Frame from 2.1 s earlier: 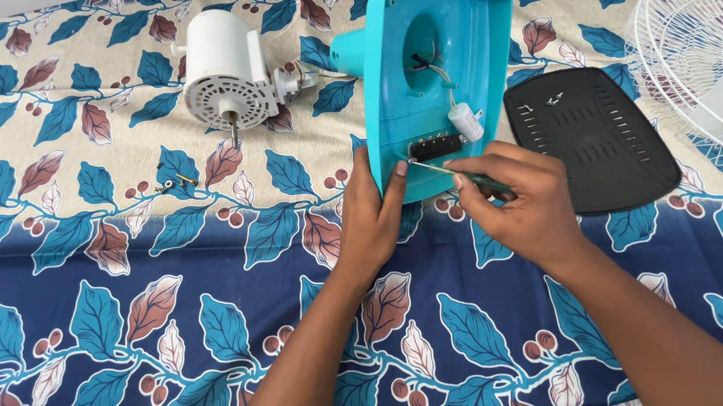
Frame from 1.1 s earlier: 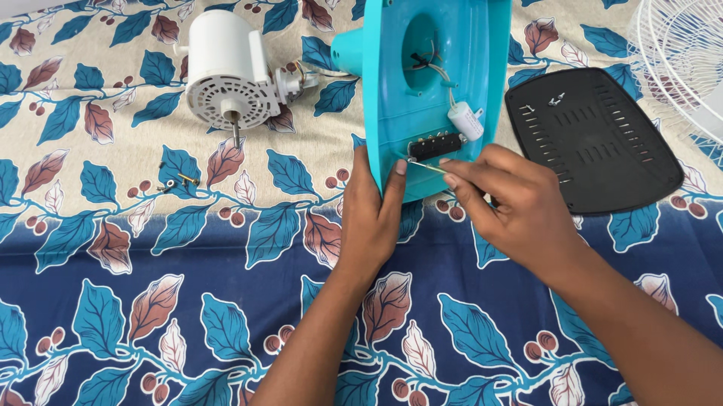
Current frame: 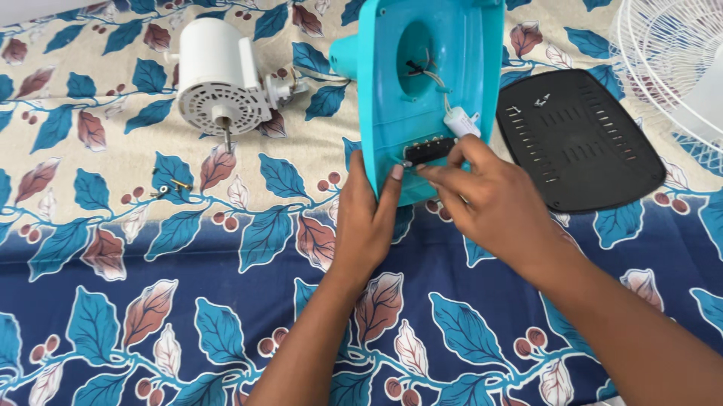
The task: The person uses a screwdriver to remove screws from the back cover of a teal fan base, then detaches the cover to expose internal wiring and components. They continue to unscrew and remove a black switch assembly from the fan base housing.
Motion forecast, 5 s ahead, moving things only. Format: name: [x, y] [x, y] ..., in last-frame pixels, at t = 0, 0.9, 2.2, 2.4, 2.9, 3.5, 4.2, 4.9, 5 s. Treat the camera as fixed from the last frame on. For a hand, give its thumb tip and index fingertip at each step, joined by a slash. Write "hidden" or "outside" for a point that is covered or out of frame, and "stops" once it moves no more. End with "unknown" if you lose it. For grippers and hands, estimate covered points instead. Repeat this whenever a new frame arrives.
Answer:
green-handled screwdriver: [429, 171] [458, 177] [451, 180] [452, 179] [452, 179] [452, 181] stops
right hand: [438, 188]/[422, 173] [446, 183]/[437, 162] [445, 193]/[431, 172] [457, 196]/[434, 173] [442, 186]/[440, 169] [443, 191]/[432, 172] [435, 196]/[432, 177] [439, 188]/[442, 175] [440, 189]/[440, 174]

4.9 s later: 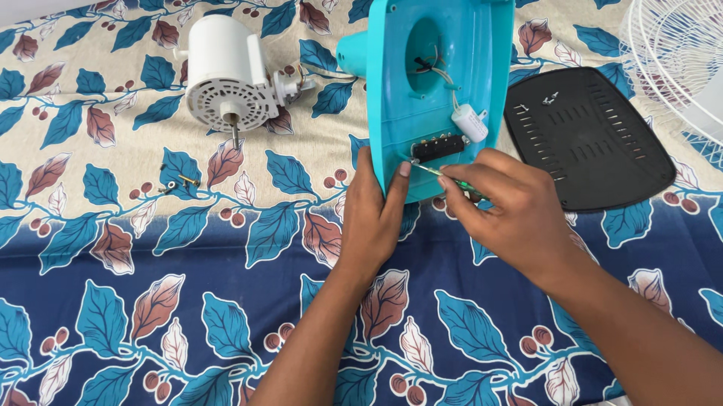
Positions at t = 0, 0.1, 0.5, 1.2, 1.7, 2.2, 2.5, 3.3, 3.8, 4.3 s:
right hand: [446, 187]/[449, 173] [446, 187]/[446, 173] [451, 185]/[440, 169] [460, 181]/[462, 168] [457, 185]/[459, 170] [453, 183]/[450, 168] [446, 184]/[450, 175] [450, 185]/[443, 166] [448, 190]/[440, 167] [446, 189]/[436, 167]

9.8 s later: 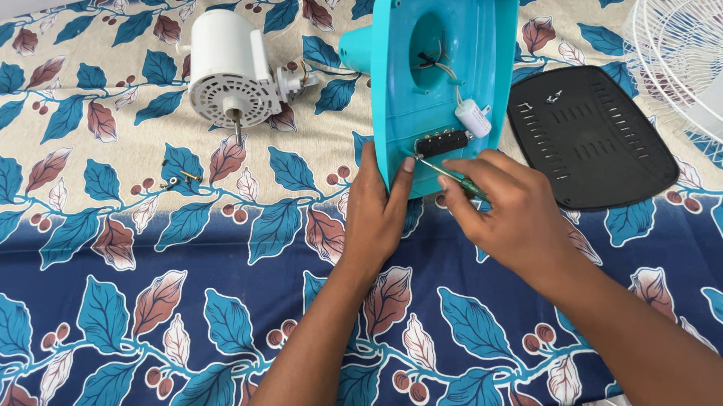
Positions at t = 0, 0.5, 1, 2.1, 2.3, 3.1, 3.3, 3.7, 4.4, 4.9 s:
teal plastic fan base: [442, 94] [441, 93] [441, 94] [441, 95] [443, 93] [444, 91] [442, 92] [434, 91] [426, 90] [416, 88]
green-handled screwdriver: [462, 182] [461, 185] [461, 184] [468, 164] [472, 163] [455, 169] [499, 144] [610, 122] [619, 151] [509, 139]
left hand: [409, 159]/[396, 148] [408, 159]/[395, 147] [409, 159]/[394, 149] [409, 159]/[394, 150] [412, 163]/[395, 148] [406, 162]/[391, 148] [408, 163]/[395, 150] [406, 163]/[392, 150] [390, 158]/[387, 154] [402, 158]/[380, 140]
right hand: [447, 185]/[449, 165] [449, 188]/[445, 170] [447, 187]/[449, 173] [460, 168]/[462, 156] [439, 177]/[449, 161] [428, 167]/[433, 154] [468, 144]/[474, 133] [589, 146]/[589, 132] [608, 178]/[598, 165] [517, 144]/[492, 133]

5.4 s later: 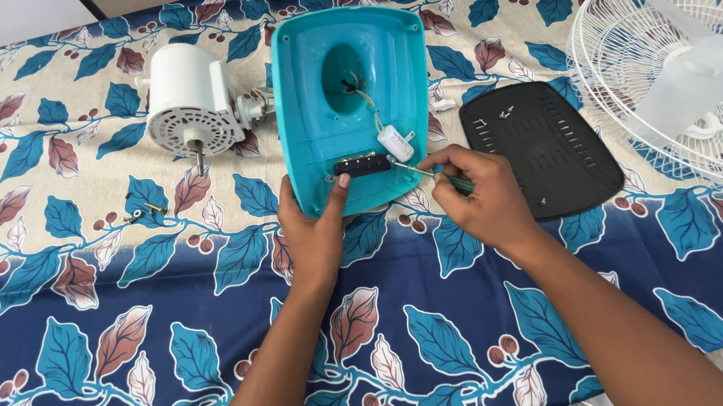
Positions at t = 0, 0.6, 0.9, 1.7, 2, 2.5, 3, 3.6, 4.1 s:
green-handled screwdriver: [445, 178] [443, 174] [439, 173] [430, 169] [438, 177] [431, 172] [437, 177] [428, 188] [446, 171]
right hand: [441, 184]/[425, 169] [438, 178]/[428, 165] [428, 182]/[423, 168] [432, 180]/[428, 164] [429, 185]/[425, 166] [434, 181]/[423, 165] [428, 181]/[423, 167] [426, 193]/[406, 183] [437, 177]/[432, 162]

